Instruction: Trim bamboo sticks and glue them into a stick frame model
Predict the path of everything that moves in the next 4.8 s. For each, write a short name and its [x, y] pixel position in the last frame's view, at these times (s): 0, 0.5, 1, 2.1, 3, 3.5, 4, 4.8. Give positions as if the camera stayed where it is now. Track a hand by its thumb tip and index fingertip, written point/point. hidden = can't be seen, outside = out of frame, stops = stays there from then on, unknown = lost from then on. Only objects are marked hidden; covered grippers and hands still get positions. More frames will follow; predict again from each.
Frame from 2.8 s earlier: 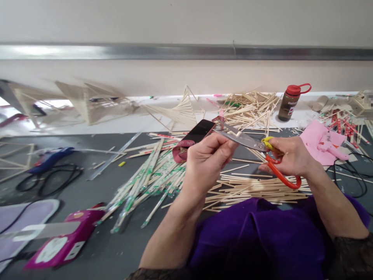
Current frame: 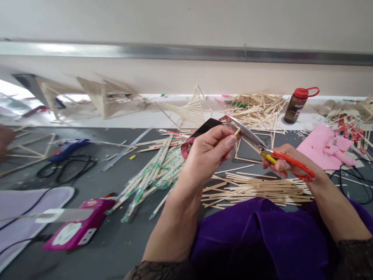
single bamboo stick: [236, 134] [235, 136] [243, 136] [246, 138] [248, 139] [251, 145] [247, 134] [251, 141]
left hand: [241, 138]/[235, 142] [238, 136]/[237, 139] [244, 139]/[243, 141] [245, 144]/[247, 143] [244, 145]/[241, 153] [255, 152]/[243, 157] [248, 141]/[242, 146] [252, 147]/[243, 155]
right hand: [271, 168]/[272, 173] [257, 171]/[267, 161] [252, 168]/[268, 156] [255, 172]/[265, 152] [256, 172]/[271, 157] [263, 175]/[275, 159] [257, 165]/[273, 156] [264, 173]/[275, 159]

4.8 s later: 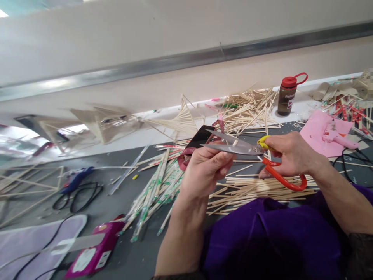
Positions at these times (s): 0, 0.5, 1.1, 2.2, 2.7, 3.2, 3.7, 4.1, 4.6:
single bamboo stick: [234, 145] [234, 136] [233, 140] [233, 137] [237, 142] [237, 147] [236, 137] [236, 143] [238, 146]
left hand: [234, 152]/[230, 161] [233, 143]/[229, 147] [233, 146]/[232, 151] [230, 144]/[231, 148] [236, 148]/[234, 156] [238, 156]/[233, 160] [232, 145]/[228, 148] [235, 148]/[232, 156] [239, 158]/[236, 164]
right hand: [255, 176]/[269, 157] [250, 164]/[269, 154] [253, 169]/[273, 157] [248, 168]/[266, 154] [250, 172]/[263, 151] [256, 177]/[267, 156] [249, 167]/[267, 153] [252, 171]/[270, 155] [261, 173]/[277, 158]

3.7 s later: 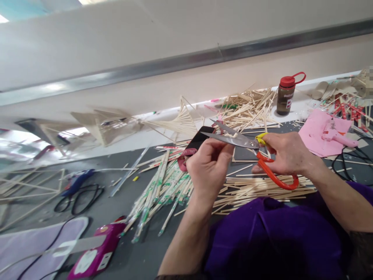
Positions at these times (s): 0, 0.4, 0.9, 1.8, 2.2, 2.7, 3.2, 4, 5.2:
scissors with red and yellow handles: [255, 145] [259, 149] [262, 153] [314, 125] [309, 146] [312, 141] [311, 141] [314, 154] [313, 152]
single bamboo stick: [234, 137] [235, 142] [236, 146] [244, 154] [243, 156] [247, 159] [245, 157] [247, 155] [250, 112]
left hand: [231, 145]/[227, 148] [234, 148]/[231, 156] [237, 158]/[234, 164] [249, 157]/[254, 147] [250, 161]/[253, 149] [255, 163]/[256, 151] [253, 160]/[254, 149] [256, 158]/[255, 148] [216, 131]/[215, 118]
right hand: [248, 167]/[266, 153] [251, 171]/[269, 155] [260, 172]/[276, 157] [304, 134]/[316, 137] [312, 149]/[321, 150] [311, 144]/[321, 143] [311, 146]/[319, 144] [314, 161]/[321, 158] [245, 116]/[257, 117]

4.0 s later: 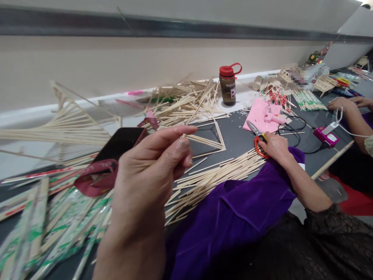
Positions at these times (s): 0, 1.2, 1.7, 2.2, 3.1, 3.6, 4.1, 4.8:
single bamboo stick: [184, 137] [182, 96] [188, 98] [177, 93] [179, 110] [177, 104] [173, 96] [193, 103]
left hand: [195, 138]/[193, 129] [135, 121]/[129, 103] [172, 141]/[155, 126] [187, 130]/[184, 123] [202, 121]/[199, 127] unknown
right hand: [261, 142]/[266, 138] [178, 103]/[191, 100] [182, 91]/[194, 98] [172, 91]/[177, 93] [167, 97]/[151, 88] unknown

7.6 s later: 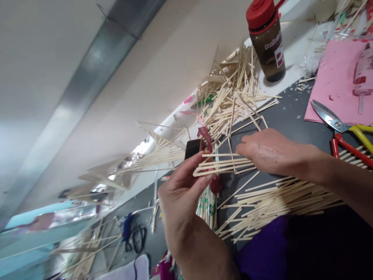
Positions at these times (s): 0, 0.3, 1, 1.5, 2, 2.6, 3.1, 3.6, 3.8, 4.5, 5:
right hand: [252, 155]/[250, 165] [255, 155]/[250, 165] [254, 153]/[248, 163] [253, 155]/[249, 163] [253, 155]/[249, 163] [251, 157]/[248, 165] [246, 156]/[244, 163] [249, 153]/[244, 161] [251, 152]/[242, 162] [247, 154]/[244, 160] [246, 156]/[245, 164]

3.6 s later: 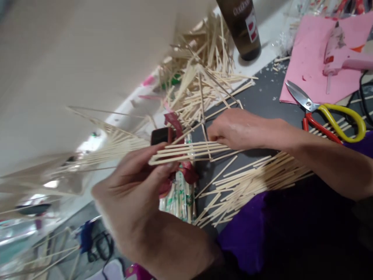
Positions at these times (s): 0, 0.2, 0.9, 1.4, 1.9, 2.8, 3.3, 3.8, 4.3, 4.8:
left hand: [177, 157]/[162, 145] [182, 155]/[162, 144] [177, 160]/[161, 144] [175, 161]/[164, 148] [177, 159]/[164, 145] [182, 157]/[164, 144] [177, 159]/[163, 146] [171, 163]/[162, 152] stops

